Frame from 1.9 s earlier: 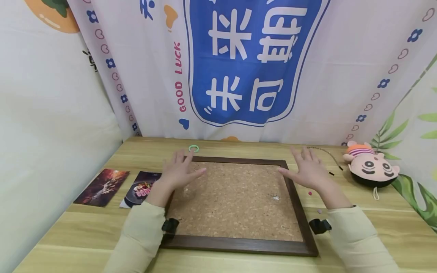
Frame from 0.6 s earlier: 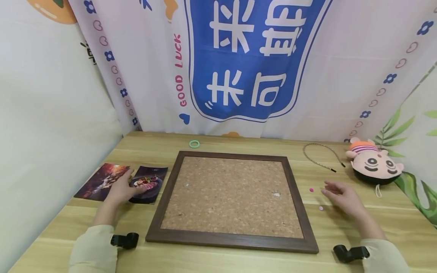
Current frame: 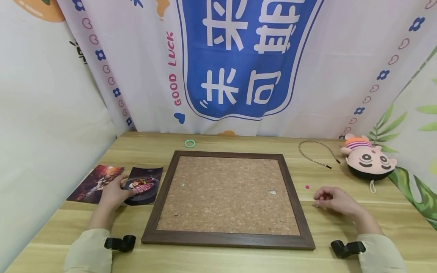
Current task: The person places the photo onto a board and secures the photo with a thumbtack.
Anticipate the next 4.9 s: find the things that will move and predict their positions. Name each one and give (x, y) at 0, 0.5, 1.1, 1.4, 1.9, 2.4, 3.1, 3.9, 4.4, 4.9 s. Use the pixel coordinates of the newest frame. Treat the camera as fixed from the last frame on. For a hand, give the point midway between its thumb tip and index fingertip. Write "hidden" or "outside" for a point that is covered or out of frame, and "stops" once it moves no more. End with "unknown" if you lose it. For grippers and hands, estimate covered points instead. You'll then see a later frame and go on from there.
dark photo of a plate of food: (142, 186) (144, 186) (136, 175) (147, 165) (197, 153) (241, 160) (263, 169) (264, 175) stops
pale lilac thumbtack: (316, 204) (316, 202) (317, 178) (316, 173) (298, 156) (280, 144) (273, 149) (270, 155) (268, 157) (268, 158)
left hand: (126, 183) (126, 183) (118, 170) (129, 160) (179, 152) (223, 157) (246, 168) (248, 174) stops
right hand: (308, 200) (310, 199) (312, 177) (309, 171) (291, 156) (273, 143) (266, 148) (264, 154) (263, 157) (262, 159)

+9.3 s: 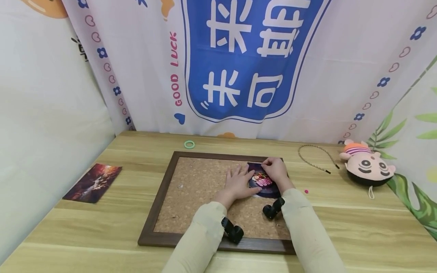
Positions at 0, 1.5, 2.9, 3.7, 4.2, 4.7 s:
red and purple photo: (94, 183) (94, 183) (98, 183) (103, 186) (107, 188) (115, 168)
bright pink thumbtack: (307, 191) (307, 191) (307, 191) (305, 190) (308, 182) (308, 170)
right hand: (256, 165) (288, 148) (298, 186) (298, 190) (301, 181) (301, 169)

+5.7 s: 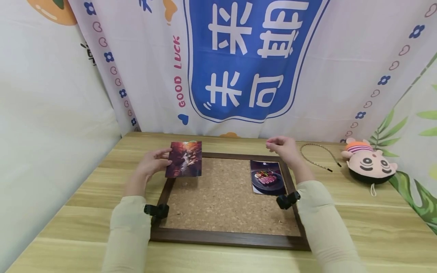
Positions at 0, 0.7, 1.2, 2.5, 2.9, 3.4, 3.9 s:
red and purple photo: (185, 159) (196, 170) (195, 173) (196, 173) (197, 173) hidden hidden
bright pink thumbtack: (267, 142) (215, 154) (205, 165) (205, 166) (204, 164) (198, 157) (198, 158)
left hand: (165, 155) (181, 165) (178, 168) (183, 168) (189, 168) unknown
right hand: (260, 143) (209, 155) (199, 166) (199, 167) (197, 165) (192, 158) (191, 158)

